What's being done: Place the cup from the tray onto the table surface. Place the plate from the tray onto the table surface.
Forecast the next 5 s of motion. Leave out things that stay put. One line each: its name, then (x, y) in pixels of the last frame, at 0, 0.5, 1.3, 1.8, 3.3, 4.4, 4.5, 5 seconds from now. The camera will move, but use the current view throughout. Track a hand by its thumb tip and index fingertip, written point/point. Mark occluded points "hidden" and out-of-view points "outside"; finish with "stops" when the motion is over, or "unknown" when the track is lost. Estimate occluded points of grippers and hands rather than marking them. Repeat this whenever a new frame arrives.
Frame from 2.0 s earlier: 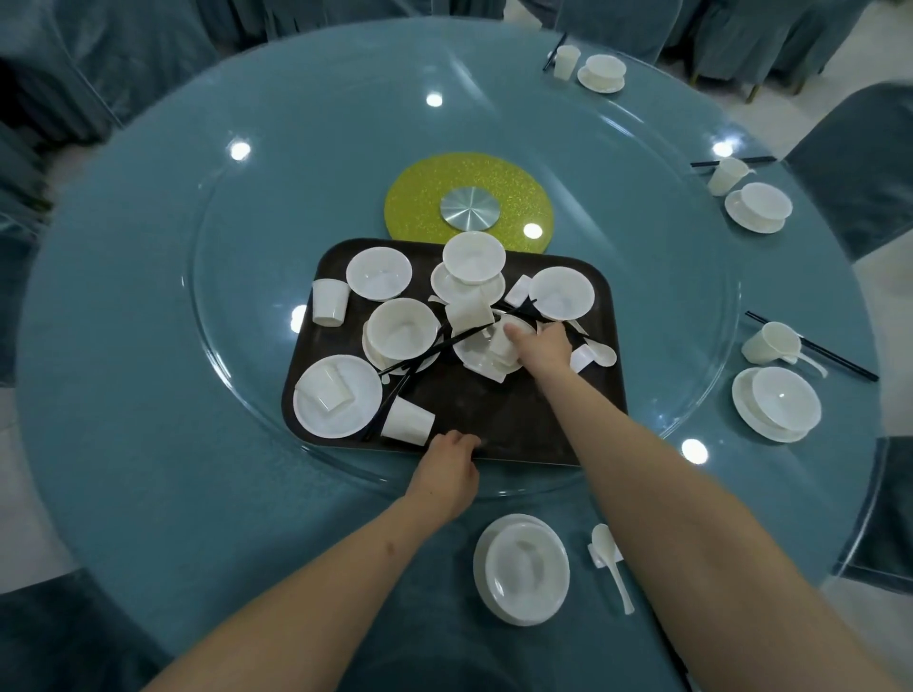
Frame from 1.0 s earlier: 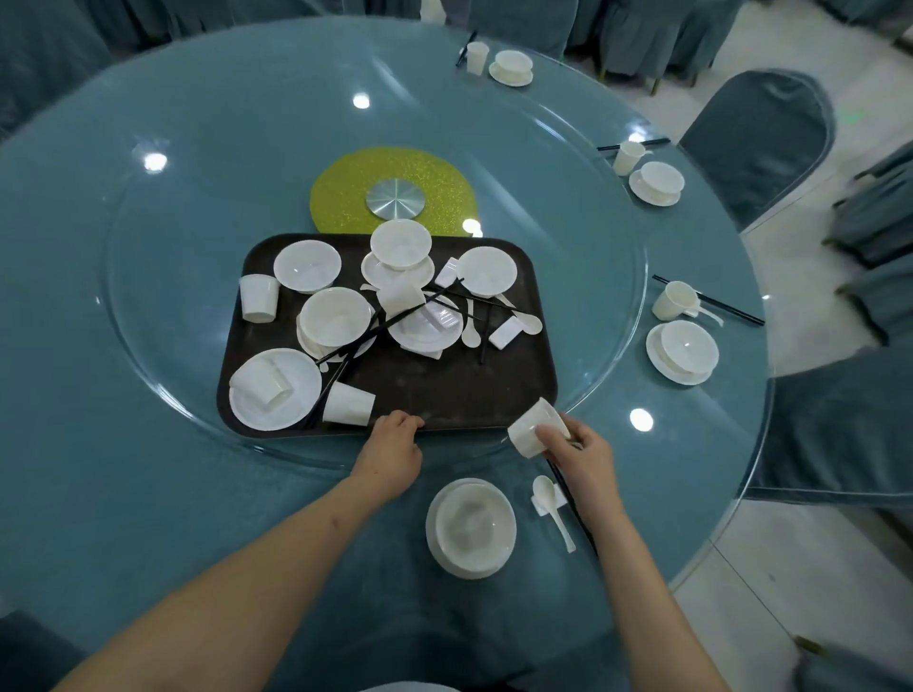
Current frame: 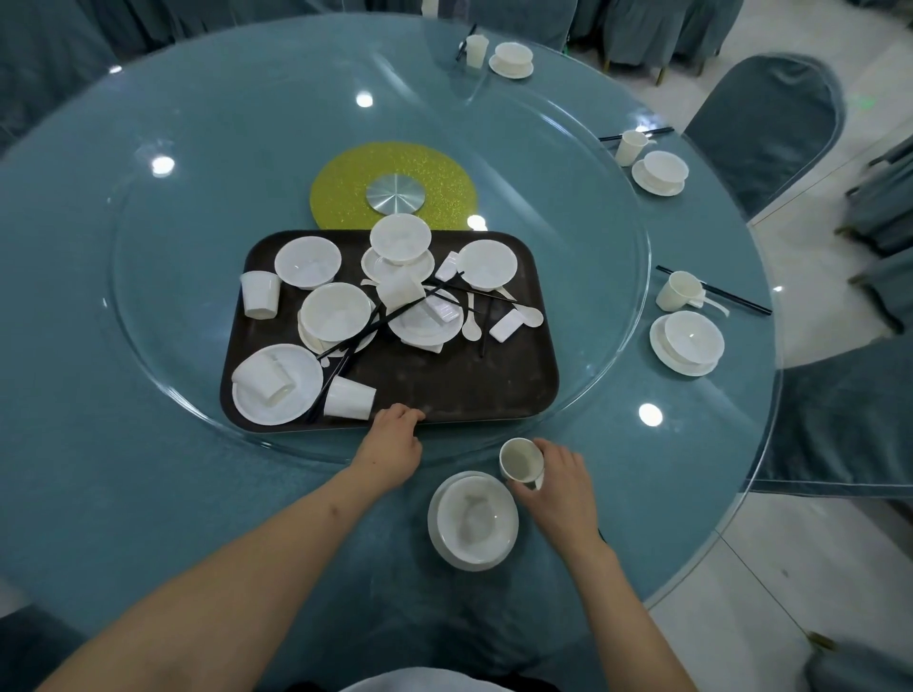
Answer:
left hand: (412, 434)/(420, 409) (413, 433)/(420, 410) (410, 402)/(417, 384) (317, 396)/(323, 368) unknown
right hand: (505, 481)/(530, 446) (503, 482)/(537, 438) (532, 396)/(536, 380) (453, 393)/(471, 368) unknown

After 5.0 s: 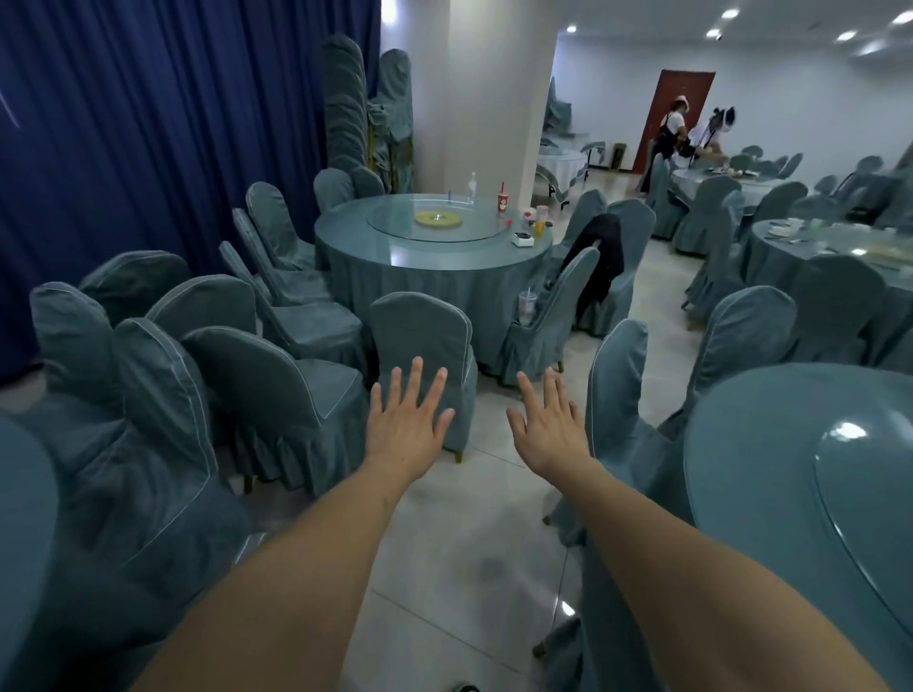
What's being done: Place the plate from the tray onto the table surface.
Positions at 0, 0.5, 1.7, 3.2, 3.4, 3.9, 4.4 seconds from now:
left hand: (449, 405)/(437, 365) (476, 317)/(467, 289) (586, 267)/(594, 251) (860, 395)/(893, 387) (883, 409)/outside (875, 450)/(906, 454) (850, 491)/(866, 504)
right hand: (515, 406)/(526, 372) (528, 325)/(538, 304) (634, 290)/(655, 281) (905, 460)/outside outside (880, 497)/outside (867, 533)/(901, 555)

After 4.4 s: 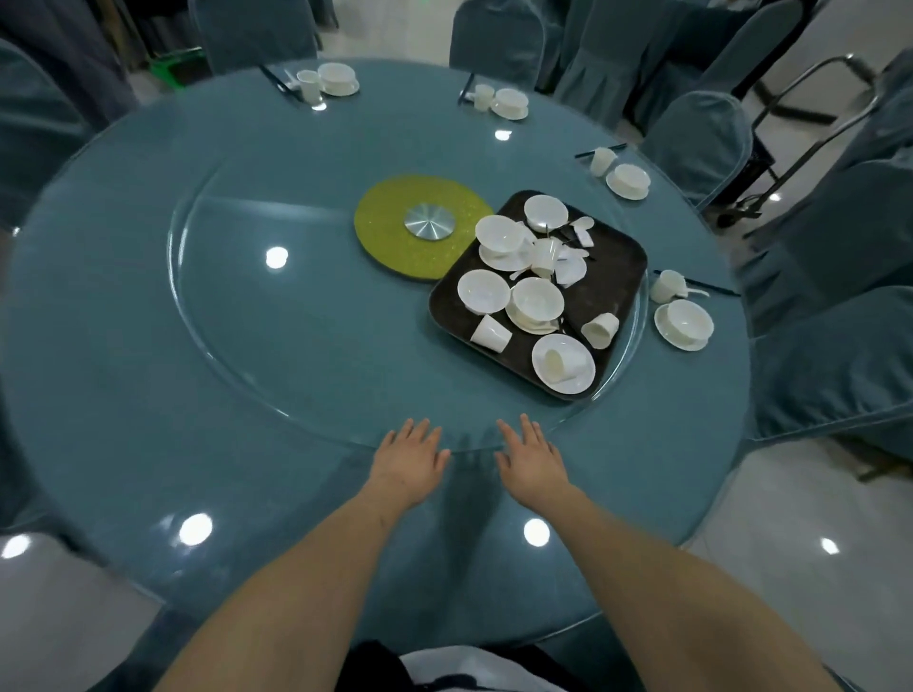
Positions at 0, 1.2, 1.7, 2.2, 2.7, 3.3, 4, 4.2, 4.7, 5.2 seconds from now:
white ceramic plate: (564, 364) (564, 364) (564, 364) (564, 364) (564, 364) (564, 364) (564, 364) (371, 393) stops
white ceramic cup with handle: (564, 362) (564, 362) (564, 362) (564, 362) (564, 362) (564, 362) (564, 362) (365, 385) stops
left hand: (445, 448)/(436, 424) (444, 449)/(452, 421) (425, 455)/(439, 426) (384, 441)/(385, 432) (343, 434)/(342, 420) (316, 426)/(311, 414) (335, 373)/(338, 370) (335, 374)/(335, 368) (340, 375)/(345, 368) (345, 385)/(347, 369)
right hand: (501, 450)/(505, 419) (489, 465)/(489, 437) (510, 467)/(495, 457) (539, 451)/(526, 440) (526, 454)/(517, 438) (497, 458)/(486, 438) (428, 399)/(415, 393) (403, 380)/(397, 366) (402, 374)/(405, 374) (403, 378)/(403, 376)

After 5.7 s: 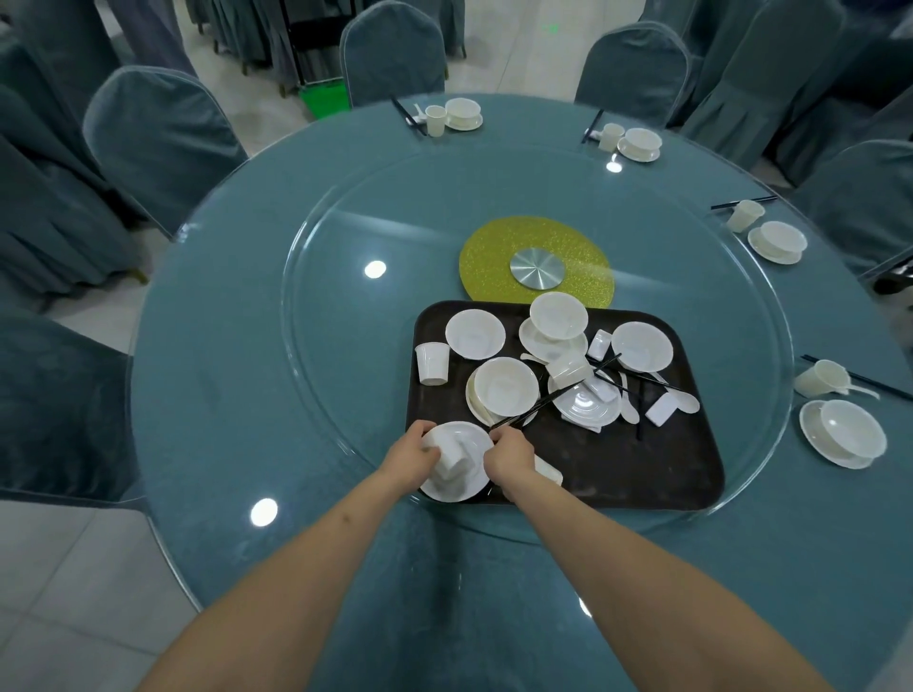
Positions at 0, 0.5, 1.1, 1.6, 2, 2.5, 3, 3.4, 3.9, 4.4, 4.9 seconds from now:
white ceramic plate: (455, 461) (455, 458) (516, 479) (611, 548) (648, 597) (653, 629) (639, 618) (634, 614) stops
white ceramic cup with handle: (447, 452) (446, 454) (534, 513) (658, 595) (695, 642) (682, 653) (652, 628) (638, 618) (628, 612) (625, 601) (672, 587)
left hand: (432, 449)/(435, 428) (439, 439)/(429, 424) (495, 457)/(470, 427) (587, 529)/(566, 492) (628, 586)/(608, 546) (637, 621)/(604, 576) (627, 616)/(591, 568) (625, 615)/(584, 562) (583, 612)/(570, 574) (577, 634)/(567, 585) (576, 629)/(566, 585)
right hand: (500, 456)/(489, 448) (500, 452)/(487, 441) (545, 481)/(546, 469) (636, 551)/(633, 535) (669, 601)/(670, 591) (678, 632)/(681, 626) (674, 632)/(676, 629) (668, 629)/(672, 627) (670, 611)/(673, 605) (611, 606)/(633, 593) (663, 596)/(677, 576)

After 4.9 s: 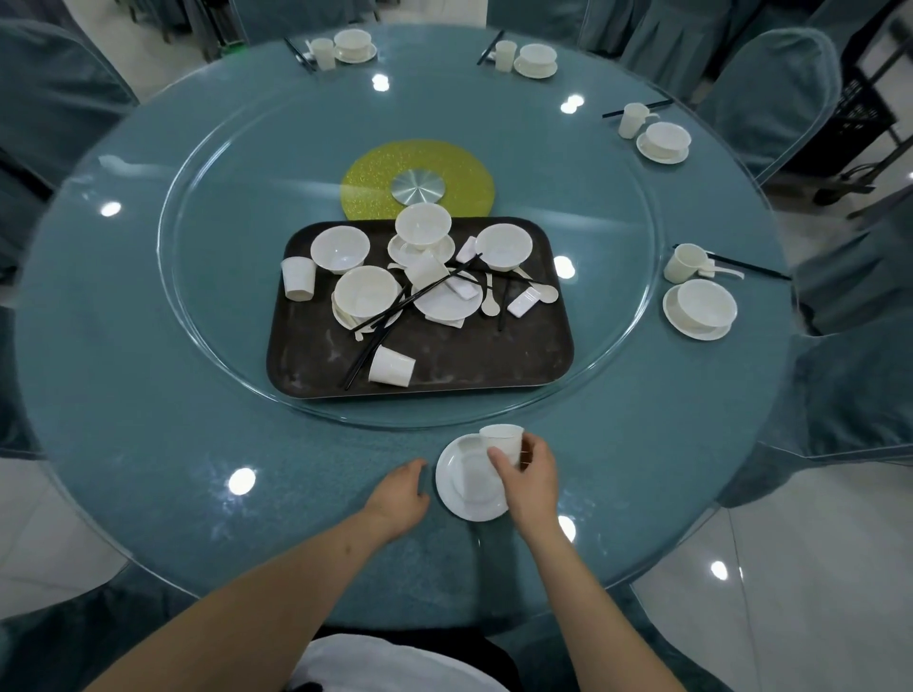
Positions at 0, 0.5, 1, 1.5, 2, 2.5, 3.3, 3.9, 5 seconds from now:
white ceramic cup with handle: (502, 445) (541, 434) (536, 440) stops
white rectangular chopstick rest: (524, 302) (524, 302) (524, 302) (524, 302) (524, 302) (524, 302) (525, 299) (531, 302) (602, 440)
left hand: (419, 491)/(419, 460) (417, 488)/(420, 459) (418, 486)/(420, 457) (413, 457)/(417, 438) (429, 393)/(437, 379) (440, 381)/(450, 367) (436, 388)/(447, 374) (437, 390)/(446, 374) (442, 408)/(450, 388)
right hand: (490, 452)/(513, 438) (524, 443)/(550, 434) (518, 454)/(543, 439) (519, 437)/(564, 415) (522, 376)/(535, 365) (513, 333)/(522, 329) (519, 301)/(532, 308) (529, 306)/(528, 311) (606, 444)/(605, 447)

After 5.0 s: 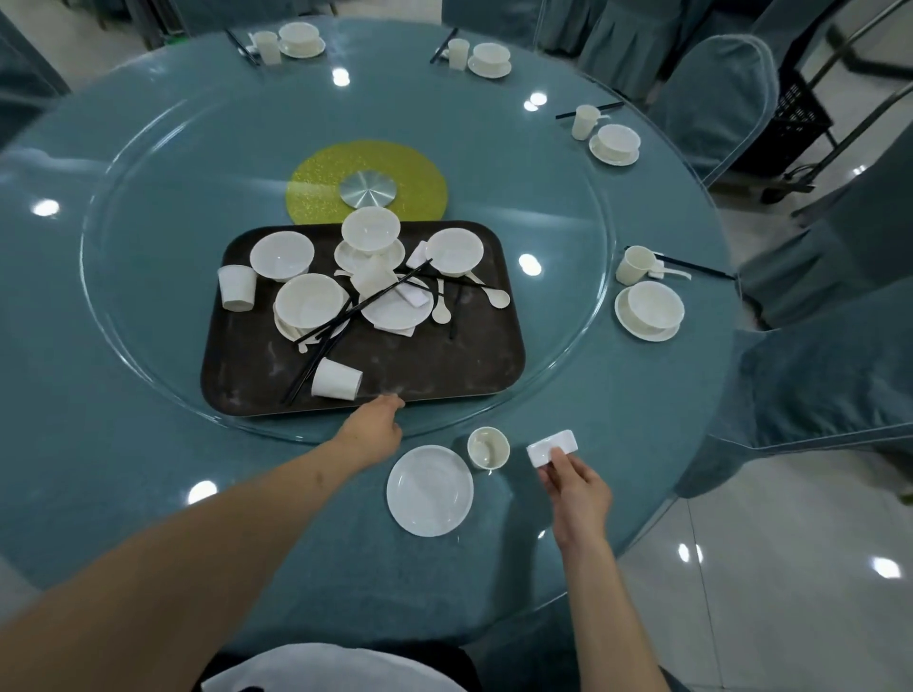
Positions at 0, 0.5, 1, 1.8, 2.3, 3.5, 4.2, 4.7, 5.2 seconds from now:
white rectangular chopstick rest: (552, 448) (535, 480) (533, 478) (533, 477) (522, 480) stops
white ceramic soup spoon: (441, 307) (441, 307) (441, 307) (441, 307) (441, 307) (441, 307) (450, 322) (460, 354) (451, 369)
left hand: (390, 422)/(399, 400) (389, 421)/(398, 399) (390, 422)/(398, 399) (390, 420)/(398, 397) (388, 418)/(396, 394) (378, 413)/(390, 389) (379, 409)/(389, 388) (405, 381)/(401, 374) (411, 393)/(420, 399)
right hand: (556, 452)/(557, 454) (540, 486)/(541, 489) (538, 484)/(539, 488) (536, 482)/(536, 491) (549, 453)/(545, 466) (441, 324)/(447, 329) (462, 341)/(458, 337) (486, 343)/(479, 341) (475, 369)/(476, 372)

